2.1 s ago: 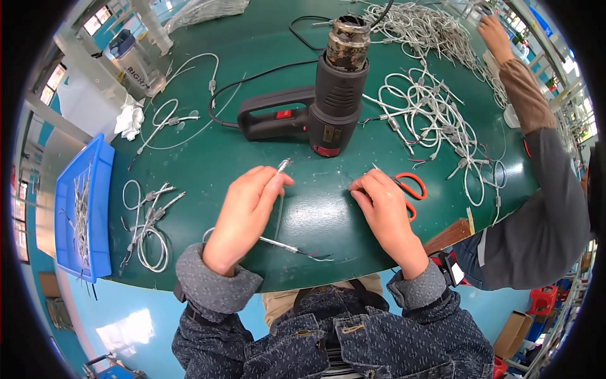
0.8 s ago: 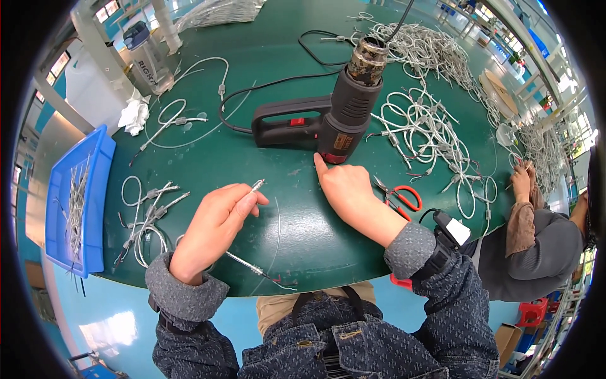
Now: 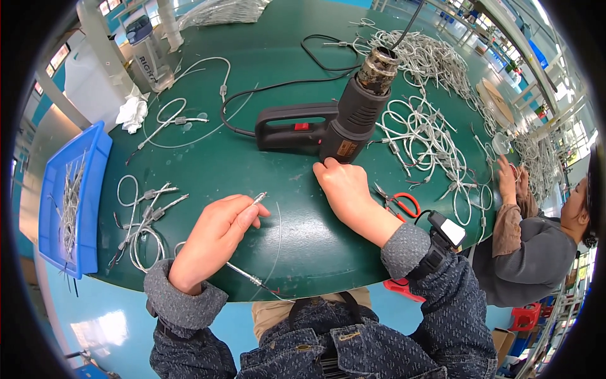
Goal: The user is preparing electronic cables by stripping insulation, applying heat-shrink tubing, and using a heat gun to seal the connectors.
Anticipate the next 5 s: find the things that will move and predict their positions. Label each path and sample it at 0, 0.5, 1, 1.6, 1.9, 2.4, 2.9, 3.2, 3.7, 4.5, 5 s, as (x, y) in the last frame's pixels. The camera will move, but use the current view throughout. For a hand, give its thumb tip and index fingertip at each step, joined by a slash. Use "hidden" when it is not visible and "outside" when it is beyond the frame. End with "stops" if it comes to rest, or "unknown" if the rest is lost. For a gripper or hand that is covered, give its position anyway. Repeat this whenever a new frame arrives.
grey braided cable with connector: (232, 266) (233, 280) (267, 237) hidden hidden hidden hidden hidden hidden hidden hidden
left hand: (256, 207)/(262, 218) (255, 222)/(263, 228) (260, 243)/(253, 240) (249, 233)/(246, 219) (240, 228)/(245, 216) (284, 242)/(289, 237) (296, 252)/(300, 248) (290, 253)/(294, 242) (286, 257)/(290, 238) (299, 228)/(296, 222) (312, 250)/(303, 249)
right hand: (328, 179)/(327, 176) (329, 178)/(331, 177) (343, 247)/(344, 239) (319, 233)/(328, 228) (325, 227)/(333, 225) (328, 218)/(332, 215) (324, 228)/(329, 228) (334, 231)/(339, 230) (292, 246)/(291, 247) (303, 226)/(296, 231) (322, 224)/(328, 218)

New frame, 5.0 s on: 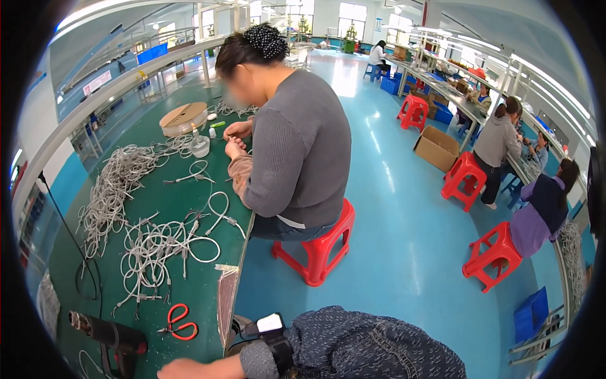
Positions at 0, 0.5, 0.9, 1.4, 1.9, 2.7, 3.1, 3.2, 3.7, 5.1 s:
red-handled scissors: (177, 325) (172, 330) (174, 331) (183, 363) (179, 375) (179, 376) (182, 377) (182, 377) (187, 377) (175, 325)
left hand: outside outside outside (157, 378)/outside (160, 378)/(162, 376) (159, 377)/(160, 375) (159, 376)/(161, 377) (159, 376)/(161, 377) (159, 375)/(162, 377) outside/(164, 377)
right hand: outside/(169, 376) (183, 328)/(180, 319) (184, 333)/(181, 330) (191, 362)/(175, 355) (188, 375)/(170, 368) (185, 374)/(165, 368) outside/(170, 372) outside/(171, 373) outside/(174, 374) (165, 373)/(159, 371)

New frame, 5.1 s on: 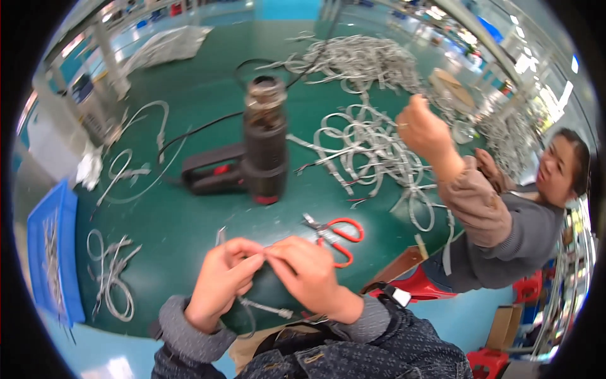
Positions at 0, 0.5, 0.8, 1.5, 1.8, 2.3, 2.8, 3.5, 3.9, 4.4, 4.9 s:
grey braided cable with connector: (246, 302) (248, 302) (244, 296) (242, 295) (239, 296) (216, 245) (239, 291) (276, 304) (275, 305) (264, 306) (249, 307)
left hand: (261, 258)/(263, 254) (254, 256)/(259, 250) (244, 250)/(252, 248) (237, 251)/(246, 250) (236, 250)/(242, 250) (241, 251)/(246, 247) (269, 301)/(271, 295) (297, 310)/(300, 308) (295, 311)/(299, 310) (281, 308)/(291, 315) (266, 309)/(278, 316)
right hand: (273, 255)/(274, 249) (290, 238)/(294, 235) (315, 227)/(321, 223) (318, 231)/(323, 228) (314, 230)/(320, 227) (306, 231)/(310, 228) (342, 236)/(344, 235) (353, 239)/(356, 236) (354, 238)/(357, 235) (358, 236)/(363, 233) (362, 233)/(366, 231)

